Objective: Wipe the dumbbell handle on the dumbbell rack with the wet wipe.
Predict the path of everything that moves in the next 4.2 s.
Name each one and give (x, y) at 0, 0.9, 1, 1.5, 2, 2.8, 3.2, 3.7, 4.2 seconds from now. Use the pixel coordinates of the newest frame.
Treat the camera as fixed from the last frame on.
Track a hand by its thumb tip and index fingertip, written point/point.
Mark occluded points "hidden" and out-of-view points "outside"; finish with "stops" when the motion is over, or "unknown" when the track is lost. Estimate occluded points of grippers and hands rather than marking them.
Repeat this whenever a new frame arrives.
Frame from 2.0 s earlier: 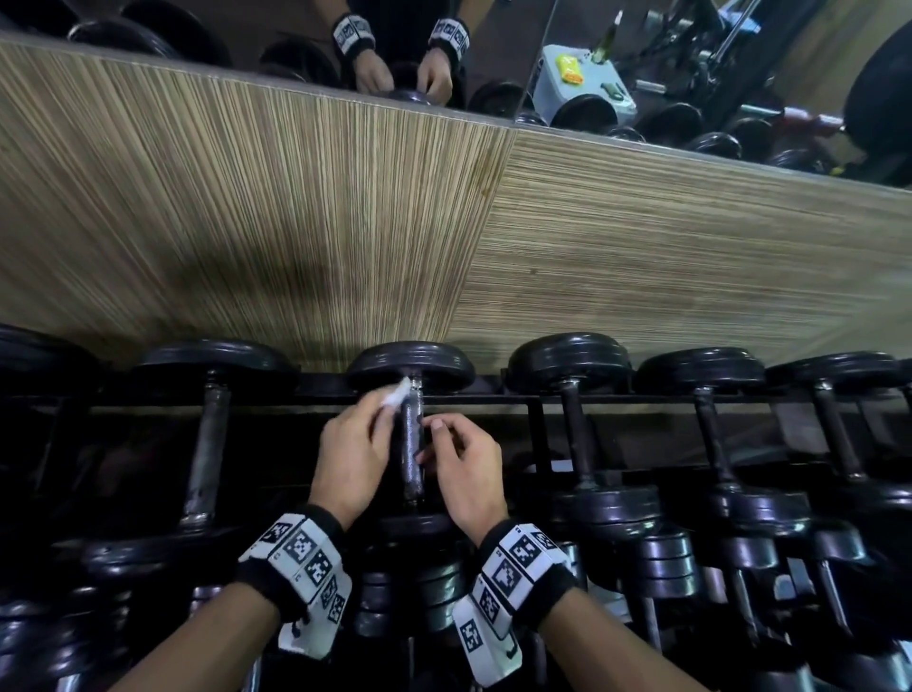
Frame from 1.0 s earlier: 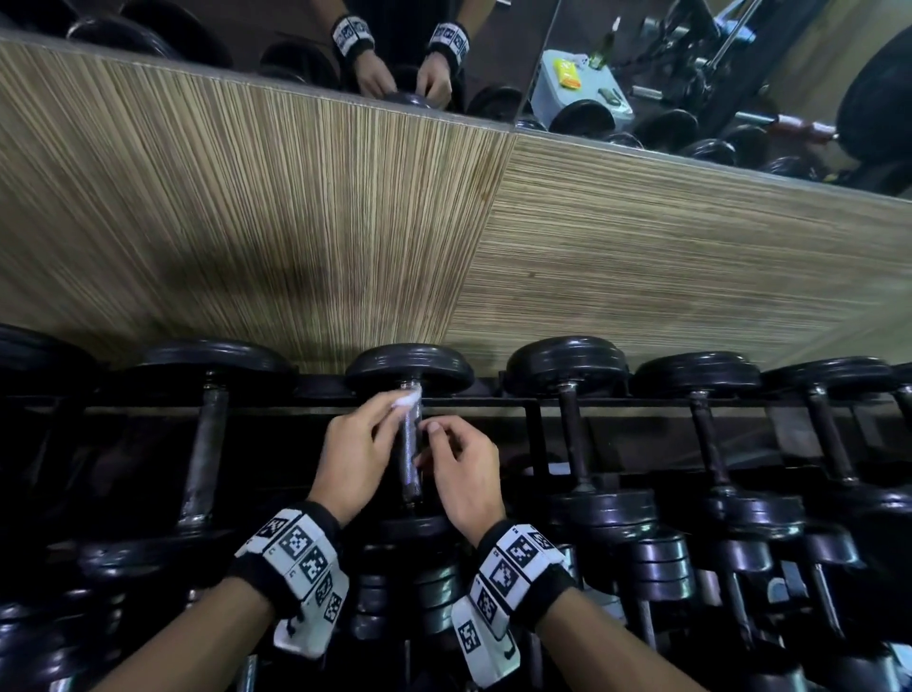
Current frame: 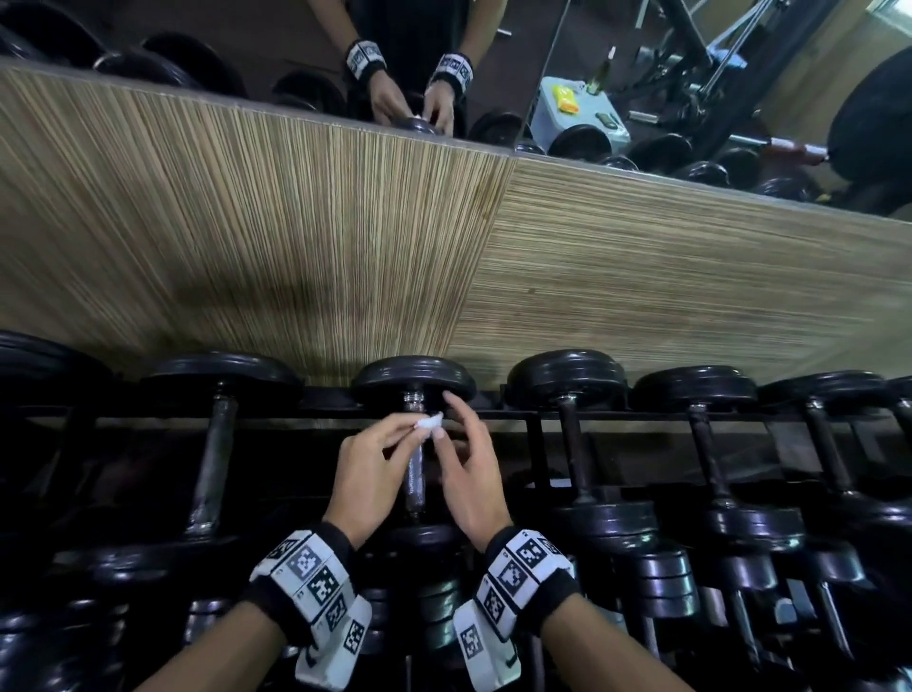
white wet wipe: (429, 422) (433, 435) (433, 436) (431, 437) (430, 437) (433, 485) (433, 492) (433, 438) (434, 485)
left hand: (424, 431)/(431, 417) (239, 471)/(235, 467) (240, 470)/(235, 467) (241, 473)/(237, 475) (236, 473)/(234, 479) stops
right hand: (436, 431)/(437, 403) (435, 433)/(422, 438) (433, 432)/(421, 442) (429, 433)/(416, 445) (427, 436)/(414, 443) (434, 481)/(421, 483) (436, 491)/(425, 495) (435, 438)/(423, 440) (440, 485)/(432, 494)

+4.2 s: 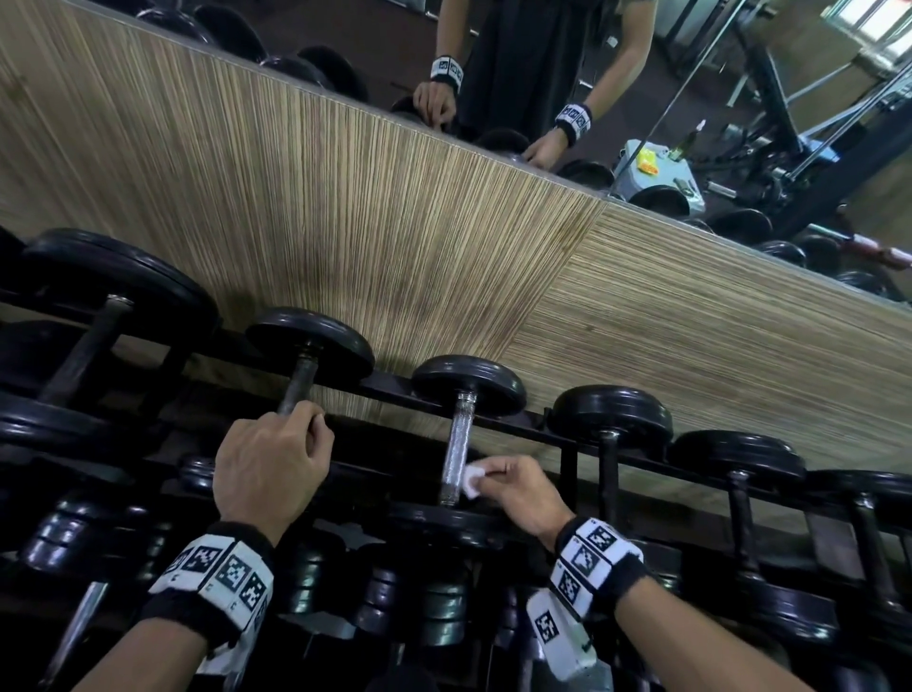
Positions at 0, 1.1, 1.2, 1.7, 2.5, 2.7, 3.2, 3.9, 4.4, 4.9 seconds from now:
white wet wipe: (472, 481) (464, 453) (461, 484) (478, 430) (463, 416) (444, 469) (458, 409) (458, 462) (450, 424) (448, 410)
left hand: (316, 419)/(310, 431) (316, 421)/(307, 433) (316, 422)/(308, 434) (313, 424)/(306, 438) (314, 424)/(307, 438) (316, 424)/(309, 438) (316, 424)/(309, 436) (452, 458)/(462, 454) (452, 437)/(447, 451) (434, 420)/(446, 427)
right hand: (477, 482)/(469, 489) (469, 460)/(457, 452) (469, 489)/(456, 483) (476, 440)/(467, 445) (472, 426)/(461, 420) (445, 474)/(440, 466) (461, 416)/(454, 414) (511, 487)/(503, 475) (653, 511)/(626, 513) (660, 515)/(633, 514)

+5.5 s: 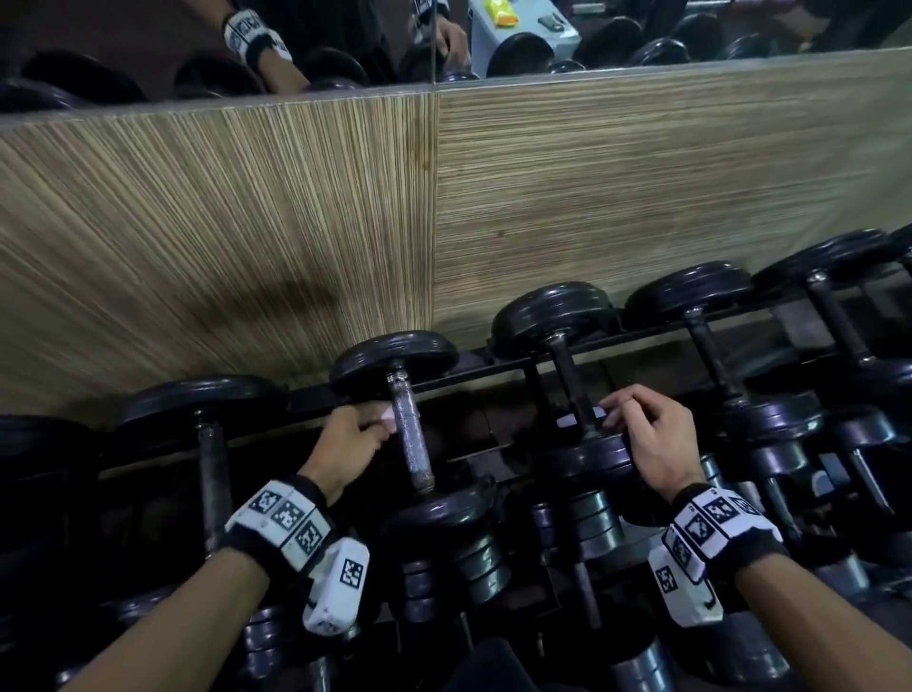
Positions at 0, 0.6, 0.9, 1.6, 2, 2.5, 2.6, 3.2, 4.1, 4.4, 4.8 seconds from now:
white wet wipe: (386, 418) (384, 407) (387, 424) (391, 429) (398, 460) (400, 474) (401, 475) (386, 413) (402, 477) (399, 478) (457, 578)
left hand: (392, 430)/(407, 423) (387, 407)/(395, 396) (384, 425)/(394, 411) (394, 435)/(409, 428) (400, 461)/(414, 457) (407, 479)/(419, 483) (409, 481)/(419, 487) (386, 421)/(398, 421) (405, 480)/(407, 496) (391, 478)/(405, 474) (442, 603)/(431, 580)
right hand: (625, 401)/(603, 411) (628, 402)/(604, 413) (627, 402)/(605, 412) (629, 402)/(607, 414) (629, 401)/(606, 413) (627, 399)/(607, 412) (629, 400)/(607, 412) (630, 401)/(607, 412) (625, 404)/(606, 417) (574, 417)/(572, 428) (458, 585)/(456, 577)

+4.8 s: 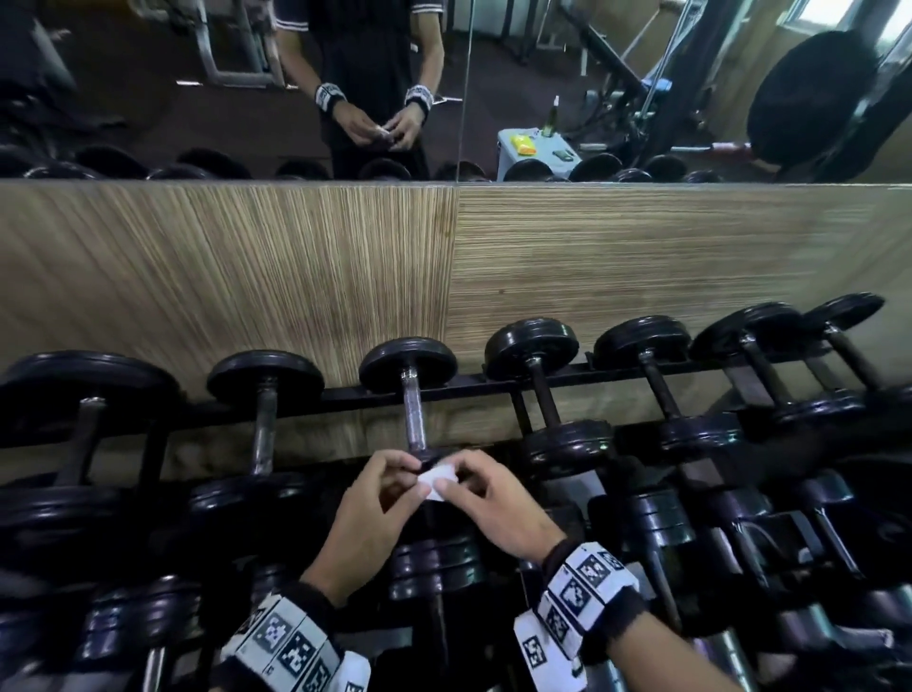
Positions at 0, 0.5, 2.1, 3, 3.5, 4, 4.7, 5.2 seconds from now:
white wet wipe: (436, 479) hidden hidden hidden hidden (291, 459) (278, 462) (244, 469)

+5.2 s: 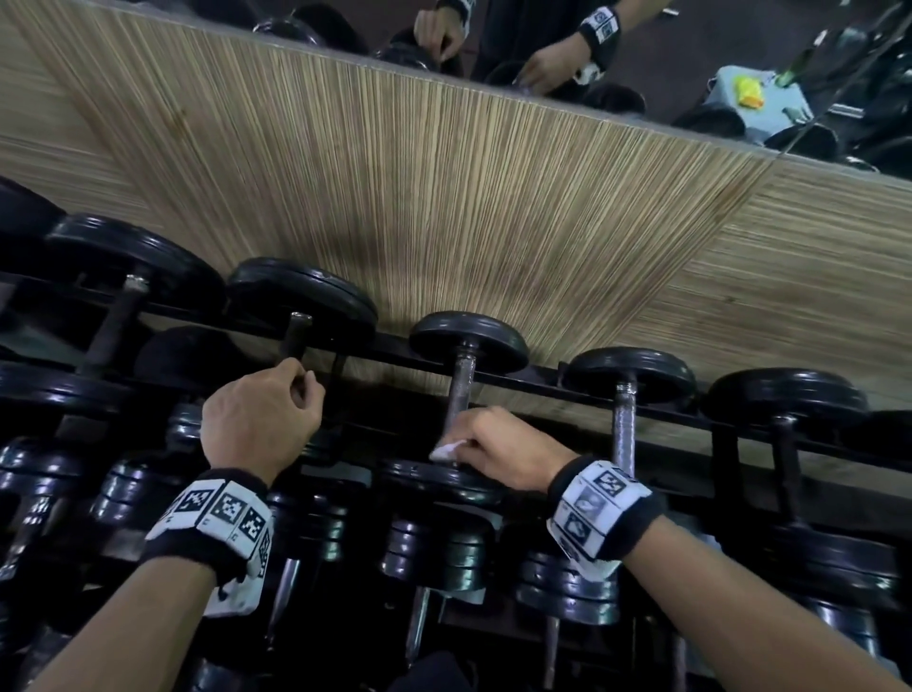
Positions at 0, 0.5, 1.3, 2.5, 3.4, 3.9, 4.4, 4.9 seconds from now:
white wet wipe: (446, 452) (475, 455) (448, 453) (482, 455) (436, 443) (431, 446) (431, 447) (452, 446)
left hand: (308, 380)/(296, 402) (310, 380)/(296, 402) (308, 384)/(296, 405) (372, 392)/(369, 395) (438, 456)/(449, 459) (437, 447)/(440, 453) (433, 451)/(438, 453) (442, 452)/(454, 448)
right hand: (447, 450)/(442, 460) (480, 456)/(472, 468) (456, 452)/(443, 457) (484, 456)/(479, 463) (482, 444)/(473, 444) (485, 445)/(471, 446) (488, 446)/(471, 447) (477, 440)/(468, 431)

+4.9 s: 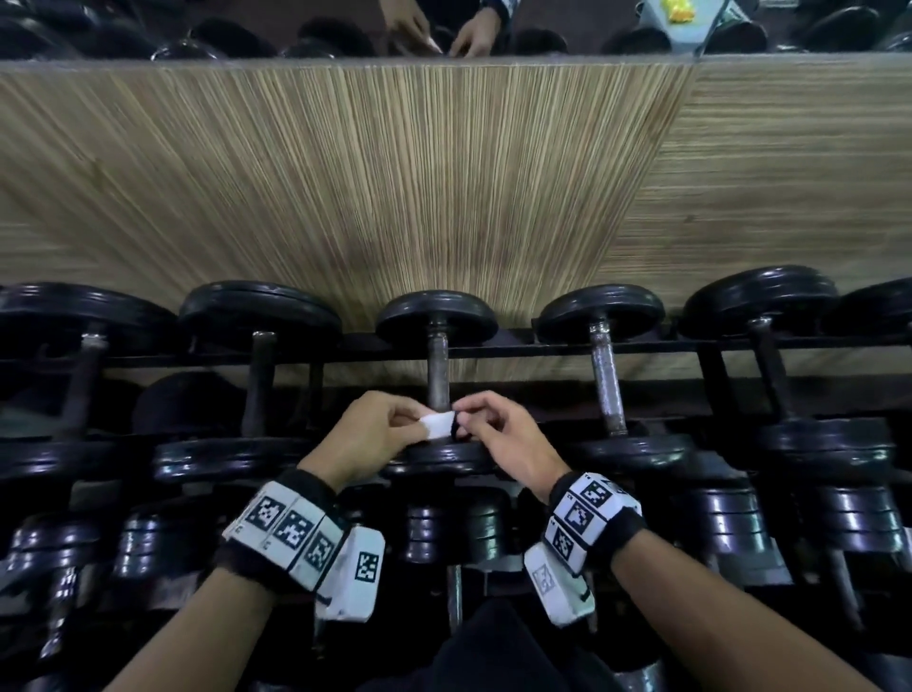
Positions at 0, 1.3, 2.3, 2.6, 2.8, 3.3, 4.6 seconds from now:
white wet wipe: (437, 424) (450, 344) (455, 350) (456, 348) (450, 344) (463, 357) (418, 379)
left hand: (428, 432)/(439, 425) (411, 394)/(429, 396) (410, 396)/(428, 400) (409, 396)/(429, 399) (410, 396)/(430, 397) (410, 396)/(429, 401) (409, 373)/(419, 373)
right hand: (461, 412)/(451, 406) (456, 343)/(444, 349) (453, 349)/(440, 357) (463, 344)/(452, 336) (458, 346)/(446, 335) (469, 354)/(463, 351) (430, 374)/(417, 370)

